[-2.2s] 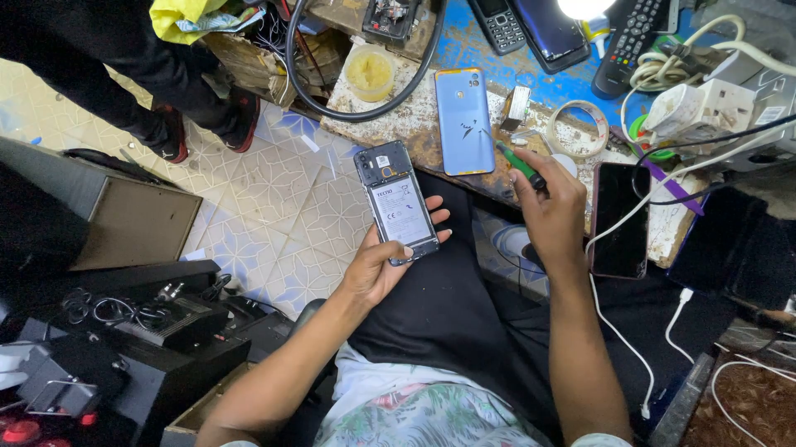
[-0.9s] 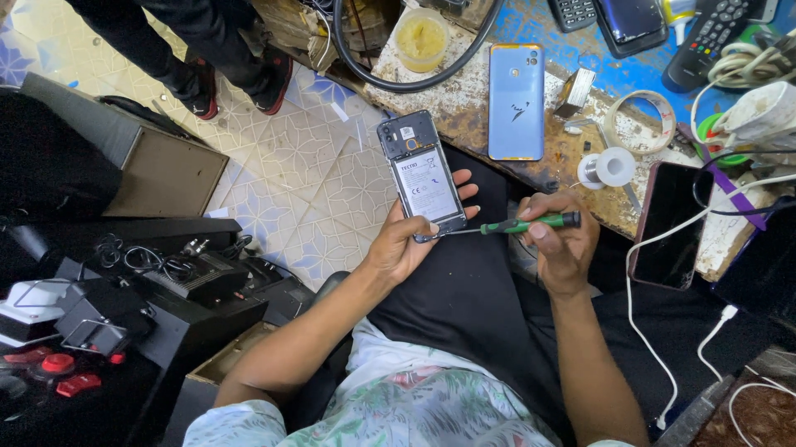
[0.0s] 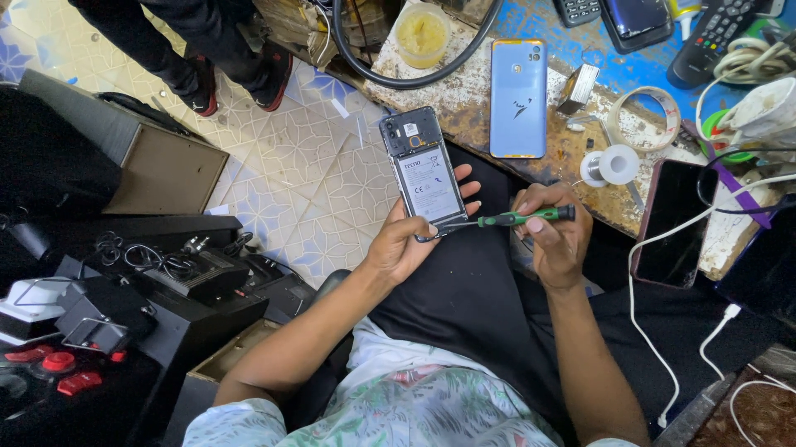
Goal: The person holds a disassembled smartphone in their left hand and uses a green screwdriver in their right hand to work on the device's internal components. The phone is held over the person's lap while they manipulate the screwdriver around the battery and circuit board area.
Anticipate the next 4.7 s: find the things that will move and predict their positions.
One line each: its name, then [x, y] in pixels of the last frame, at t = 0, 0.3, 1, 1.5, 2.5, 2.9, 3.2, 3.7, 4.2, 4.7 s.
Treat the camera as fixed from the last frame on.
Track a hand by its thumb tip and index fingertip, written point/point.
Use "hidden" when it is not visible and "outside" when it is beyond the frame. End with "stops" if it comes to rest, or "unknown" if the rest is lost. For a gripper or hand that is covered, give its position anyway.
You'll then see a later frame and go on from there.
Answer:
green screwdriver: [507, 219] [507, 219] [501, 220] [488, 231] [487, 234] [491, 230] stops
right hand: [533, 217]/[523, 210] [529, 217]/[522, 210] [516, 213]/[513, 210] [499, 236]/[500, 227] [485, 243]/[493, 235] [492, 237]/[499, 227] [491, 240]/[496, 232] [492, 232]/[517, 238] [491, 239]/[505, 226] [494, 242]/[497, 235]

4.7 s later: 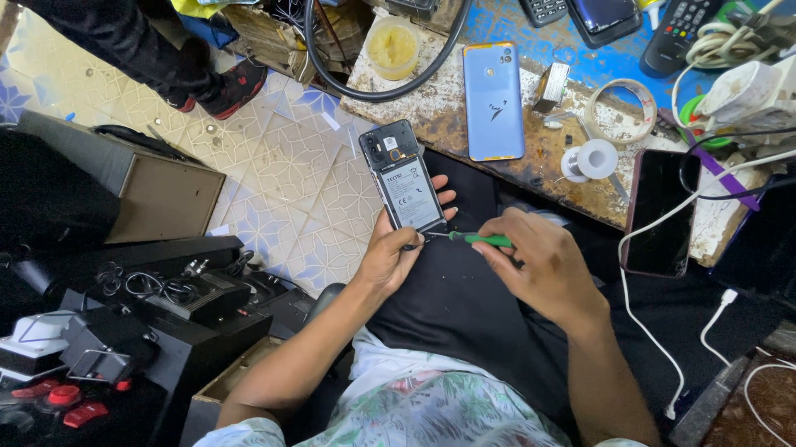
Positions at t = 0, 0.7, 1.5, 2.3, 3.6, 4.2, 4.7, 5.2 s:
green screwdriver: [478, 238] [530, 136] [533, 137] [537, 207] [449, 243] [450, 242] [451, 244] [453, 248]
left hand: [422, 244]/[427, 179] [427, 246]/[439, 183] [426, 246]/[438, 181] [409, 198]/[423, 171] [359, 182]/[411, 163] [362, 181]/[413, 164] [366, 182]/[414, 164] [371, 186]/[417, 169]
right hand: [477, 246]/[479, 239] [535, 139]/[536, 131] [539, 142]/[538, 134] [576, 216]/[568, 208] [466, 243]/[457, 242] stops

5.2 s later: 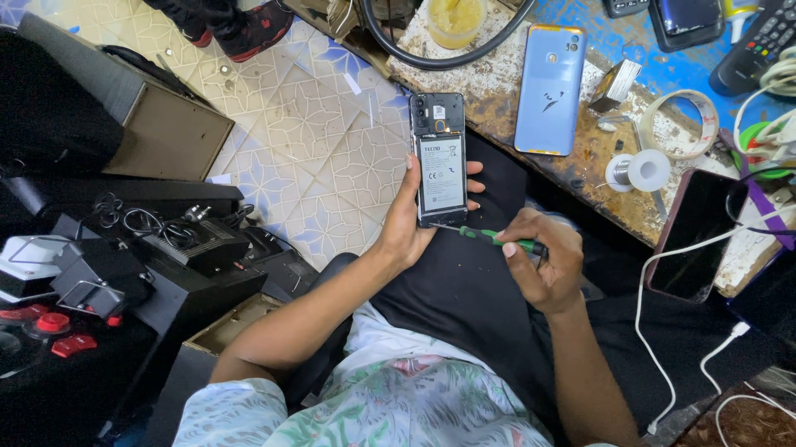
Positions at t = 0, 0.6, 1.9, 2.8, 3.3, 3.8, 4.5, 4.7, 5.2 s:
disassembled smartphone with exposed battery: [439, 159] [439, 162] [442, 167] [444, 171] [452, 177] [456, 180] [443, 171] stops
green screwdriver: [490, 237] [487, 237] [488, 229] [505, 244] [600, 140] [593, 141] [540, 242] [513, 246] [493, 247]
left hand: [411, 157]/[459, 147] [418, 163]/[461, 162] [420, 164]/[460, 165] [420, 168]/[467, 164] [424, 168]/[476, 172] [428, 170]/[484, 177] [412, 161]/[472, 168] [408, 163]/[466, 163] [406, 161]/[465, 161]
right hand: [506, 239]/[496, 238] [487, 243]/[496, 230] [495, 233]/[502, 232] [502, 246]/[504, 230] [607, 150]/[608, 138] [598, 149]/[601, 133] [565, 250]/[555, 240] [521, 247]/[530, 245] [504, 251]/[504, 248]

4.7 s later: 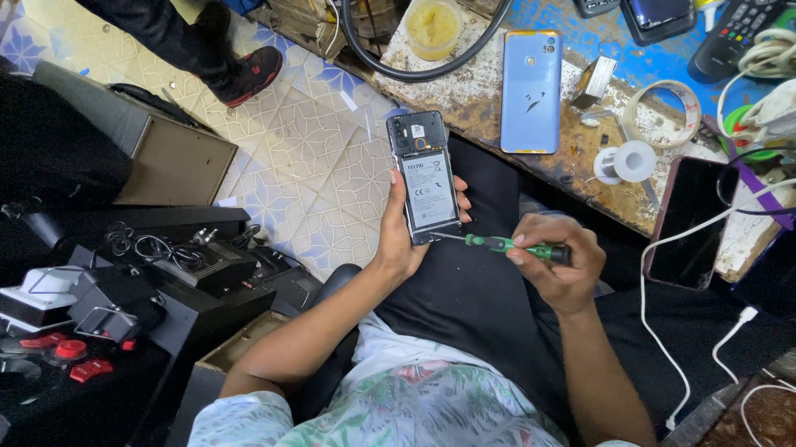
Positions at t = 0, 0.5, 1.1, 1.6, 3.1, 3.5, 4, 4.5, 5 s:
green screwdriver: [500, 245] [480, 247] [477, 245] [474, 244] [473, 249] [474, 251] [472, 250] [472, 247] [615, 159]
right hand: [507, 245]/[516, 242] [491, 250]/[491, 247] [488, 249]/[486, 248] [482, 247]/[487, 241] [475, 258]/[480, 250] [473, 258]/[478, 253] [468, 261]/[477, 247] [473, 254]/[486, 249] [620, 159]/[638, 164]

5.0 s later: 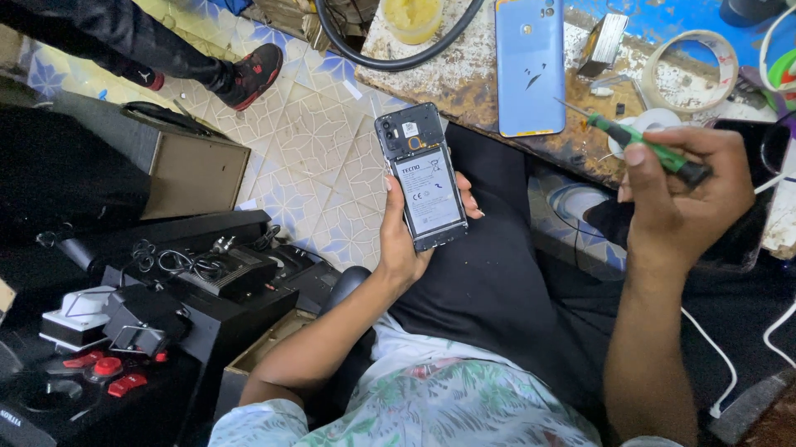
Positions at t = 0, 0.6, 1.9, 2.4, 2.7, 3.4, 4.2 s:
green screwdriver: [629, 138] [586, 95] [536, 213] [532, 213] stops
left hand: [387, 178]/[451, 159] [400, 180]/[465, 175] [373, 165]/[436, 149] [374, 165]/[440, 144] [375, 164]/[441, 144] [372, 166]/[438, 147] [372, 166]/[437, 150]
right hand: [635, 137]/[659, 141] [592, 103]/[591, 89] [565, 198]/[561, 200] [557, 203]/[559, 200] stops

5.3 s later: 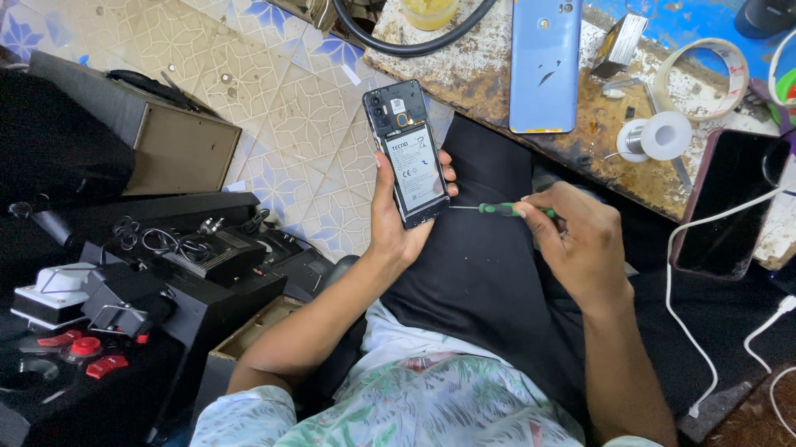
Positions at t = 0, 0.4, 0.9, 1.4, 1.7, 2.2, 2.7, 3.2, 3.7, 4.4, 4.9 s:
disassembled smartphone with exposed battery: [407, 154] [407, 156] [405, 155] [408, 157] [410, 156] [407, 156] [410, 156] [409, 155] [422, 159] stops
green screwdriver: [510, 210] [504, 215] [504, 216] [506, 217] [504, 217] [508, 217] [509, 218] [523, 218] [585, 122] [596, 126] [580, 119]
left hand: [378, 152]/[427, 137] [380, 153]/[423, 139] [377, 154]/[423, 138] [380, 154]/[426, 137] [381, 154]/[426, 137] [379, 153]/[425, 135] [380, 154]/[426, 136] [377, 151]/[430, 136] [383, 154]/[447, 140] stops
right hand: [520, 203]/[525, 207] [502, 212]/[519, 216] [503, 223]/[512, 212] [507, 216]/[528, 218] [510, 223]/[515, 217] [516, 217]/[532, 220] [502, 227]/[513, 212] [526, 218]/[536, 212] [594, 142]/[587, 120] [607, 150]/[605, 128] [588, 144]/[587, 118]

